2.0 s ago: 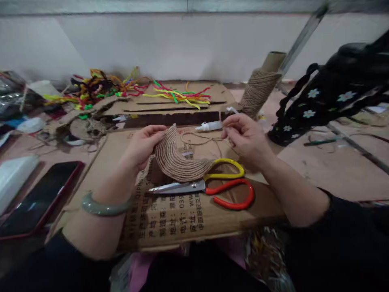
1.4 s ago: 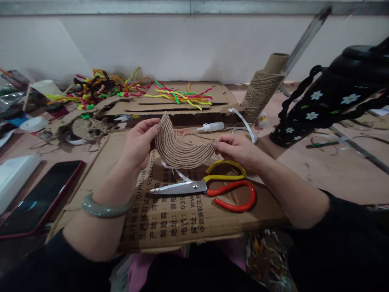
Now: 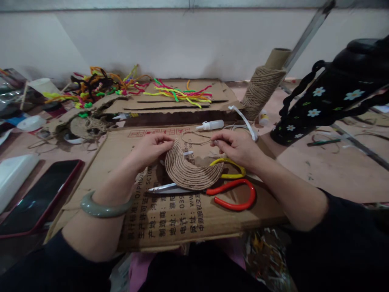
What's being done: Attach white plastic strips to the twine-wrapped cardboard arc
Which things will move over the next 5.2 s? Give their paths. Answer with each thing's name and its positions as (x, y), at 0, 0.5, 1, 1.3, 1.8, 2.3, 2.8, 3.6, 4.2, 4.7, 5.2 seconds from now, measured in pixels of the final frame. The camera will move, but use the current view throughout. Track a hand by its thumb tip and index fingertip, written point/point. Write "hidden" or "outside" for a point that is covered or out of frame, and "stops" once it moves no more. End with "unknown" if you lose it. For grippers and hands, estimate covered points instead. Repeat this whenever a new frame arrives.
twine-wrapped cardboard arc: (187, 176) (188, 178) (189, 178) (189, 179) (192, 180) stops

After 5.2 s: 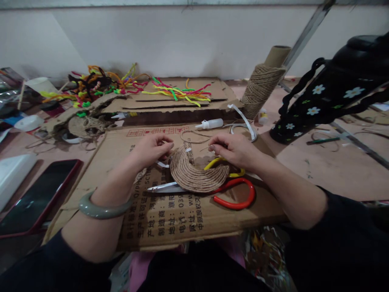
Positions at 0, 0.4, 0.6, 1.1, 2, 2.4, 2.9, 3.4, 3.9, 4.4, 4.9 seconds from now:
twine-wrapped cardboard arc: (193, 179) (193, 179) (193, 179) (193, 179) (193, 179) (191, 179) (187, 174) (189, 138) (184, 126) (186, 144) (192, 138)
left hand: (175, 145)/(174, 146) (175, 146)/(174, 146) (175, 146)/(174, 146) (175, 145)/(174, 146) (175, 146)/(174, 146) (177, 148)/(175, 149) (175, 143)/(173, 143) (197, 152)/(194, 152) (178, 135)/(177, 138) (179, 137)/(176, 140) (183, 149)/(182, 141)
right hand: (212, 147)/(210, 149) (213, 147)/(210, 149) (213, 148)/(209, 149) (212, 149)/(209, 150) (212, 149)/(208, 150) (204, 181)/(196, 165) (204, 191)/(191, 163) (196, 162)/(195, 133) (219, 124)/(219, 124) (207, 146)/(208, 148) (210, 141)/(210, 143)

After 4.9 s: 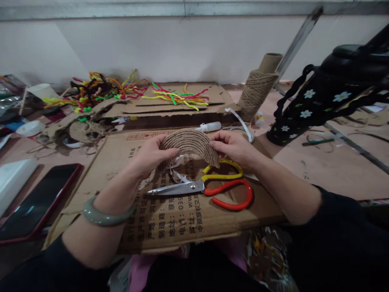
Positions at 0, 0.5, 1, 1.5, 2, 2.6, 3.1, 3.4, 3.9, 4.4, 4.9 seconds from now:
twine-wrapped cardboard arc: (190, 141) (190, 138) (190, 136) (191, 131) (189, 139) (171, 128) (159, 117) (157, 119) (170, 142) (180, 153) (182, 164)
thin white tape roll: (241, 133) (241, 133) (241, 133) (241, 133) (241, 133) (241, 133) (241, 133) (241, 133) (237, 134) (241, 122) (241, 118)
long white plastic strip: (241, 121) (241, 121) (241, 121) (241, 121) (241, 121) (241, 121) (241, 121) (241, 121) (241, 121) (231, 128) (226, 127)
left hand: (182, 152)/(181, 144) (182, 151)/(178, 140) (181, 153)/(178, 140) (180, 150)/(176, 137) (181, 145)/(177, 139) (162, 129)/(157, 130) (151, 124)/(141, 123) (148, 126)/(142, 120) (167, 139)/(164, 129) (175, 151)/(175, 140) (178, 151)/(172, 158)
right hand: (208, 144)/(208, 146) (209, 142)/(209, 144) (210, 140)/(212, 142) (213, 136)/(215, 139) (210, 141)/(212, 144) (211, 149)/(203, 141) (219, 137)/(214, 135) (248, 116)/(241, 114) (237, 140)/(238, 142) (238, 120)/(241, 123) (249, 114)/(247, 118)

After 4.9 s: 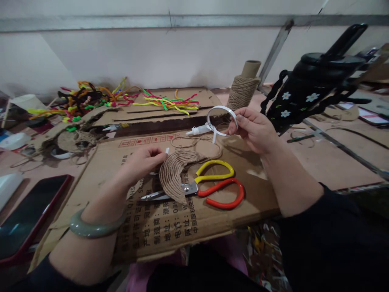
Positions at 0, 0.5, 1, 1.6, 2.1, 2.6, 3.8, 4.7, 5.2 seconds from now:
thin white tape roll: (222, 121) (200, 139) (196, 143) (202, 135) (183, 149) (151, 130) (164, 135) (162, 140) (209, 131)
long white plastic strip: (213, 130) (182, 148) (183, 149) (181, 148) (183, 147) (184, 147) (248, 133) (248, 133) hidden
left hand: (170, 155)/(165, 163) (172, 150)/(165, 128) (165, 141)/(165, 147) (147, 132)/(146, 137) (146, 127)/(176, 138) (129, 119)/(155, 131) (154, 132)/(168, 138) (139, 135)/(145, 139) (50, 199)/(39, 181)
right hand: (233, 116)/(233, 120) (221, 132)/(218, 135) (216, 139)/(214, 141) (213, 131)/(213, 139) (193, 143)/(193, 151) (202, 150)/(202, 154) (169, 146)/(165, 123) (174, 143)/(174, 145) (224, 139)/(218, 125)

